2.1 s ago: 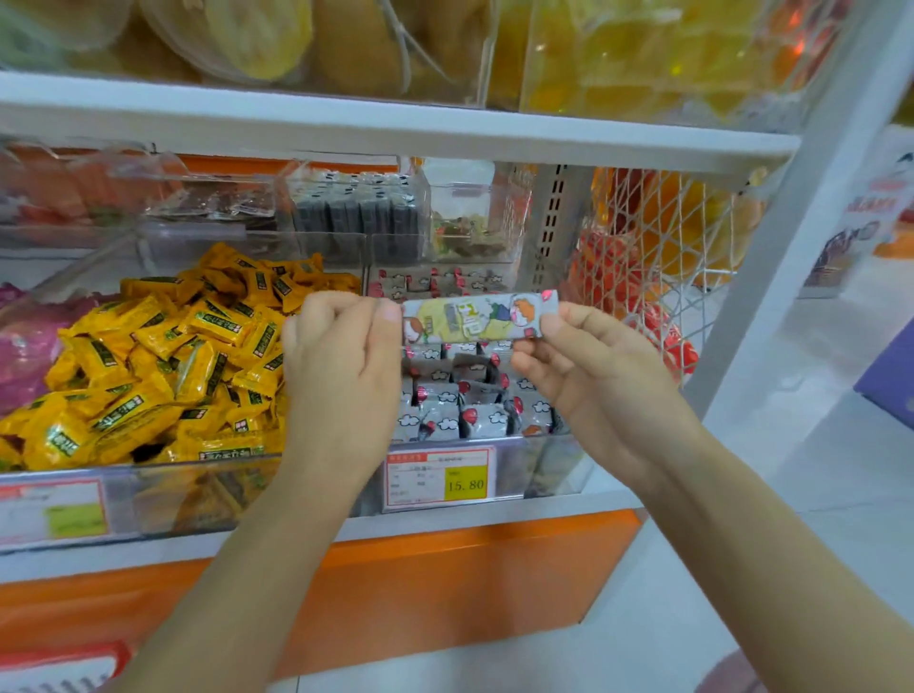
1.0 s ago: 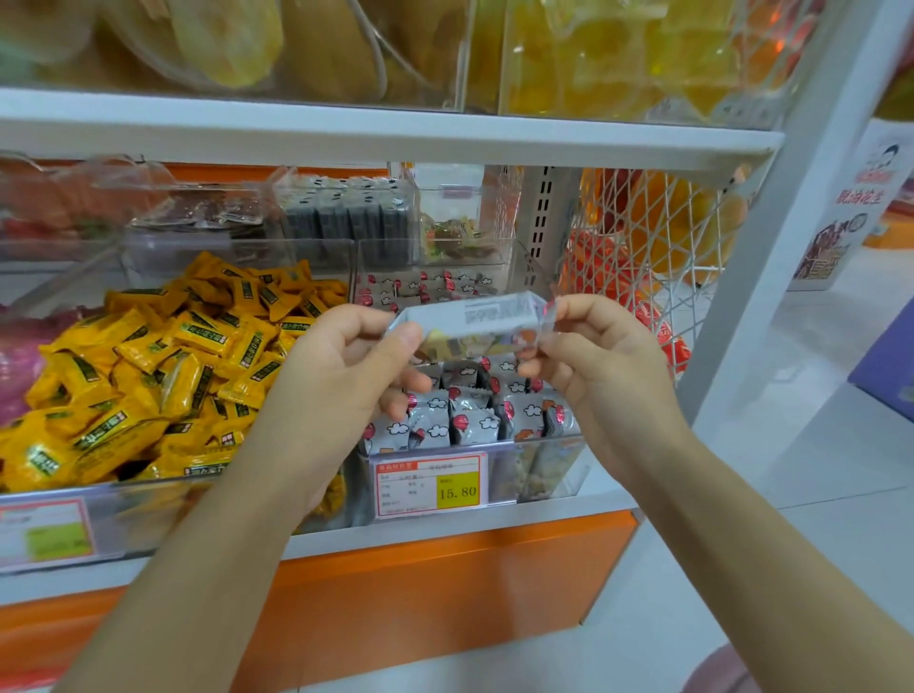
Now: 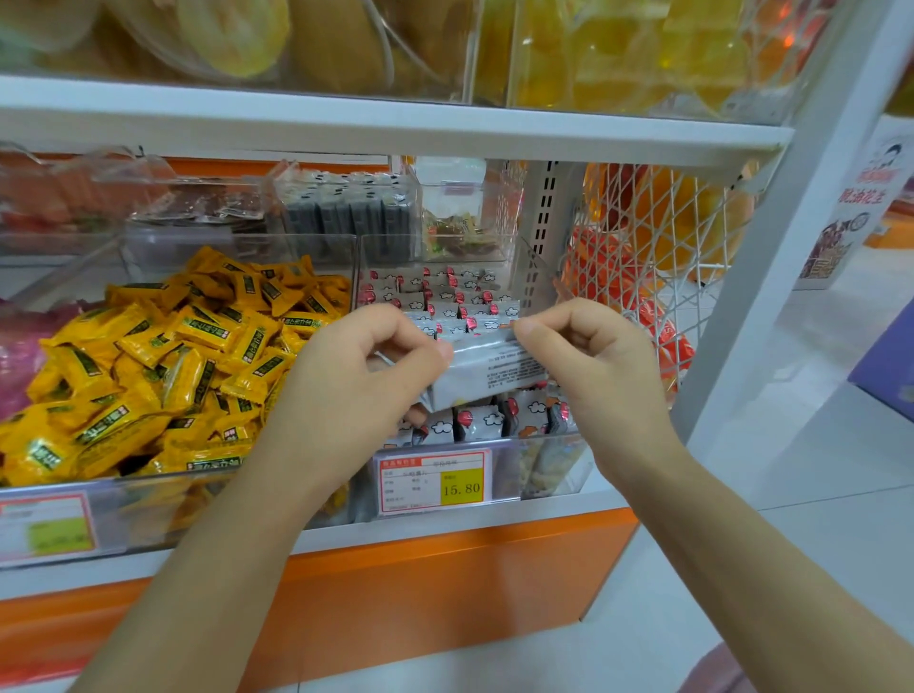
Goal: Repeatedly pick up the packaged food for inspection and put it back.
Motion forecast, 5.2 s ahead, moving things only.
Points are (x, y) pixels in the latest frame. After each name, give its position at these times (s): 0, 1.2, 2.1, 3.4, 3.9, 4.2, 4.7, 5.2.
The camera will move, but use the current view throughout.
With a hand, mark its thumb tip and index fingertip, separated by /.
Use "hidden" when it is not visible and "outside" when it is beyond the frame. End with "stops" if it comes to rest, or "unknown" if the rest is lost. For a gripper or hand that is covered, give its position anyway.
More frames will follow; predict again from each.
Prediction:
grey cartoon-printed snack bar: (478, 367) (481, 298) hidden hidden hidden hidden hidden hidden
grey cartoon-printed snack bar: hidden hidden hidden (451, 323) (462, 313) (485, 316) (482, 313) (460, 337)
left hand: (443, 342)/(437, 360) (420, 283)/(408, 245) (408, 332)/(383, 275) (375, 309)/(385, 321) (369, 278)/(401, 340) (424, 335)/(457, 323) (425, 320)/(437, 316) (419, 345)/(424, 293)
right hand: (514, 325)/(514, 343) (521, 292)/(510, 273) (408, 279)/(399, 286) (514, 317)/(515, 322) (524, 320)/(525, 309) (554, 305)/(556, 295) (546, 314)/(544, 298) (507, 327)/(498, 300)

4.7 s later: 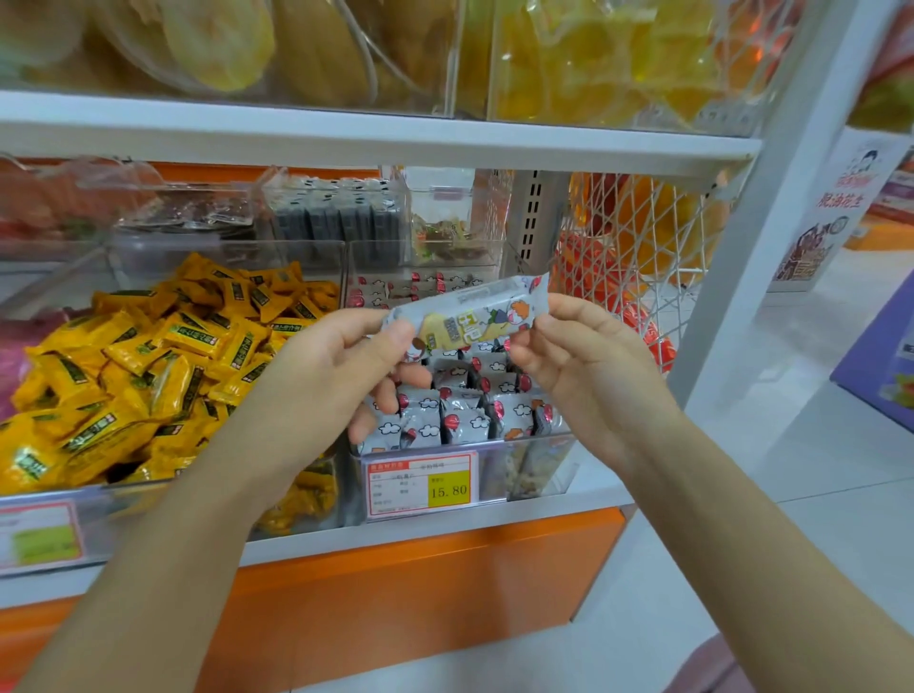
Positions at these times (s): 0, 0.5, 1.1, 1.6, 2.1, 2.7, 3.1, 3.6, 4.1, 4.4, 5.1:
grey cartoon-printed snack bar: (467, 319) (445, 342) (464, 362) (444, 339) (492, 283) (465, 236) (447, 232) (408, 249) hidden hidden hidden
grey cartoon-printed snack bar: (466, 427) (466, 427) (466, 427) (466, 427) (466, 427) (466, 427) (466, 427) (466, 427) (466, 427) (466, 427) (491, 375)
left hand: (410, 327)/(423, 321) (406, 351)/(410, 300) (433, 342)/(429, 344) (376, 291)/(394, 334) (431, 305)/(396, 266) (463, 297)/(417, 269) (464, 302)/(408, 280) (463, 320)/(412, 288) (418, 317)/(386, 304) (418, 359)/(398, 322) (407, 362)/(411, 334)
right hand: (530, 319)/(527, 303) (491, 332)/(482, 306) (498, 325)/(492, 328) (481, 342)/(480, 280) (512, 274)/(522, 265) (482, 223)/(491, 214) (459, 218)/(472, 212) (401, 255)/(402, 242) (452, 262)/(418, 233) (478, 334)/(461, 334) (523, 317)/(524, 331)

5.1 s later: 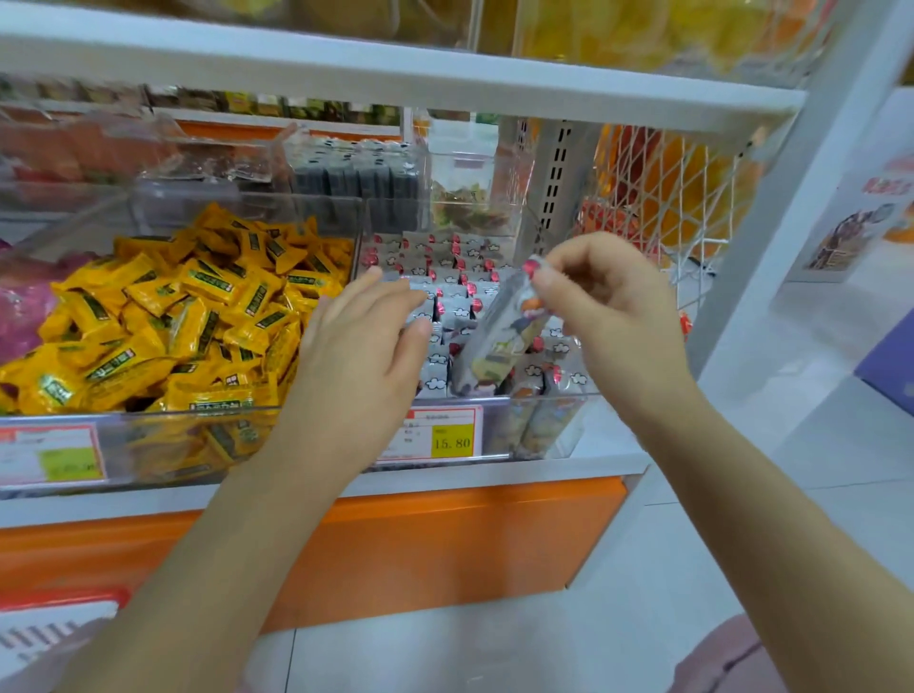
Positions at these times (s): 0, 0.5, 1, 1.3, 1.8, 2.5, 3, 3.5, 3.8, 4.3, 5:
grey cartoon-printed snack bar: (500, 329) (460, 284) (473, 285) (495, 301) (465, 299) (486, 338) (488, 343) (494, 305) (519, 321) (473, 384) (468, 379)
left hand: (417, 312)/(423, 287) (362, 257)/(378, 310) (388, 280)/(403, 331) (422, 321)/(456, 311) (406, 293)/(417, 254) (466, 336)/(453, 330) (464, 312)/(452, 332) (469, 330)/(440, 267) (445, 355)/(445, 322) (438, 362)/(439, 320) (434, 349)/(439, 310)
right hand: (536, 272)/(536, 285) (535, 304)/(515, 286) (549, 310)/(538, 282) (572, 291)/(564, 285) (545, 294)/(526, 294) (532, 301)/(527, 311) (528, 301)/(529, 325) (542, 296)/(544, 274) (556, 280)/(552, 275) (458, 376)/(460, 369) (472, 286)/(474, 302)

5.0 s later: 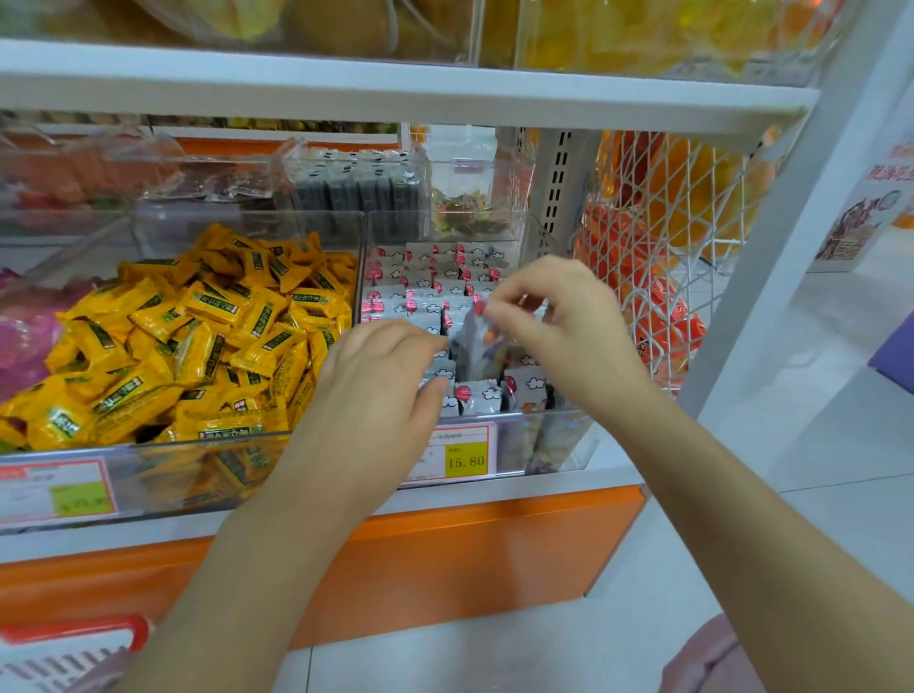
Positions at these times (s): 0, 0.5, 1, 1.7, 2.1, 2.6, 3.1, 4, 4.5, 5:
grey cartoon-printed snack bar: (481, 343) (500, 310) (462, 295) (484, 307) (475, 328) (492, 349) (487, 355) (500, 341) (524, 297) (466, 338)
left hand: (444, 367)/(447, 326) (425, 314)/(427, 360) (372, 279)/(386, 293) (421, 288)/(423, 300) (439, 331)/(434, 274) (472, 346)/(467, 326) (452, 322)/(449, 343) (475, 356)/(466, 288) (451, 351)/(432, 305) (447, 359)/(428, 336)
right hand: (480, 300)/(483, 317) (572, 288)/(563, 298) (544, 323)/(525, 296) (554, 318)/(561, 300) (538, 312)/(522, 276) (532, 306)/(526, 322) (520, 308)/(514, 334) (552, 285)/(526, 315) (555, 274)/(562, 258) (447, 317)/(454, 302)

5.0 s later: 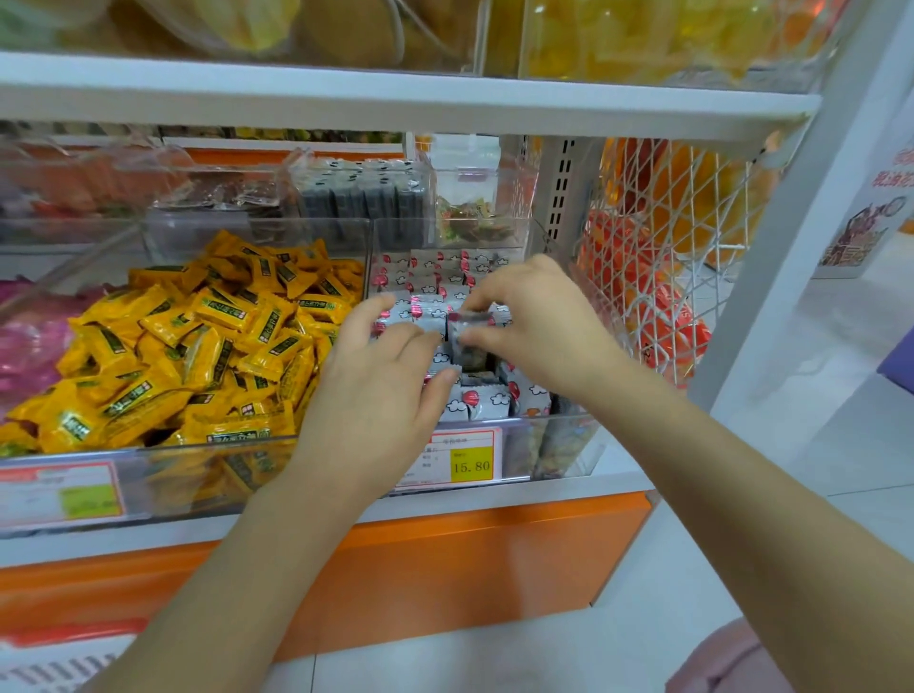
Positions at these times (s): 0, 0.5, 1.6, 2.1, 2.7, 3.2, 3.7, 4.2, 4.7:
grey cartoon-printed snack bar: hidden hidden (451, 300) (474, 295) (480, 315) (483, 342) (477, 348) (473, 289) (492, 290)
left hand: (453, 363)/(433, 341) (444, 356)/(434, 328) (356, 271)/(398, 311) (418, 321)/(442, 314) (436, 323)/(440, 270) (460, 340)/(460, 312) (425, 307)/(435, 343) (455, 300)/(431, 247) (442, 336)/(421, 300)
right hand: (453, 322)/(460, 308) (469, 292)/(458, 292) (527, 310)/(514, 294) (550, 301)/(542, 279) (543, 303)/(535, 274) (530, 297)/(529, 314) (520, 298)/(516, 320) (518, 299)/(520, 248) (478, 272)/(507, 258)

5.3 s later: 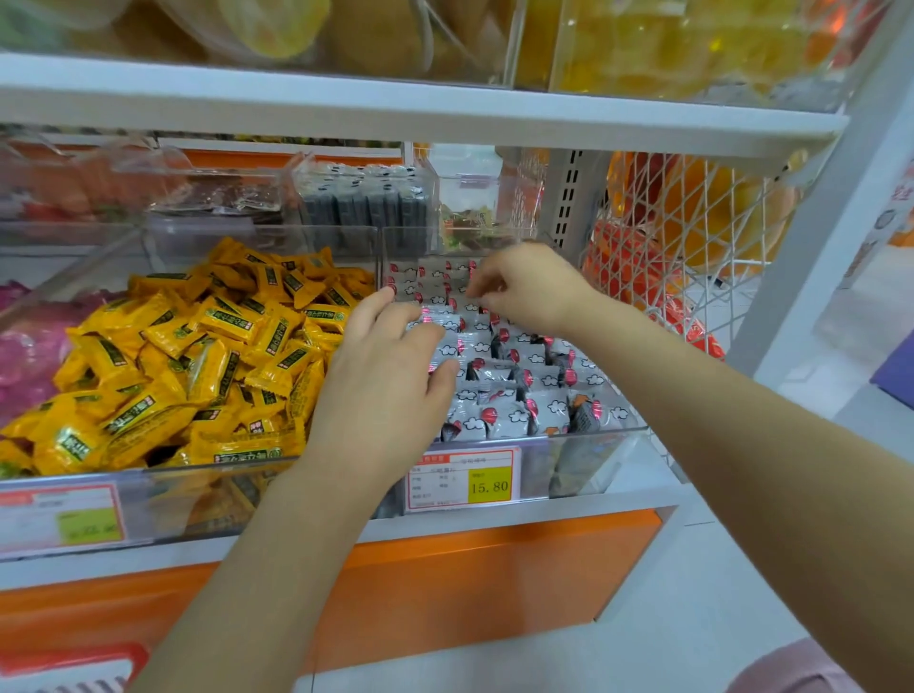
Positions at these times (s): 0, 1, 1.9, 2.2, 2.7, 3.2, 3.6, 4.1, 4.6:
grey cartoon-printed snack bar: hidden (503, 313) (511, 313) (498, 330) (512, 357) (501, 356) (555, 281) (548, 284) (481, 299)
left hand: (449, 348)/(438, 318) (414, 303)/(431, 327) (436, 348)/(468, 314) (457, 338)/(454, 294) (478, 350)/(480, 336) (442, 320)/(449, 355) (446, 288)/(443, 249) (511, 339)/(475, 335) (510, 339)/(479, 331)
right hand: (481, 290)/(464, 292) (567, 298)/(563, 310) (586, 298)/(584, 295) (557, 318)/(558, 296) (548, 313)/(555, 326) (539, 315)/(535, 302) (595, 271)/(607, 247) (571, 262)/(592, 245) (462, 306)/(471, 273)

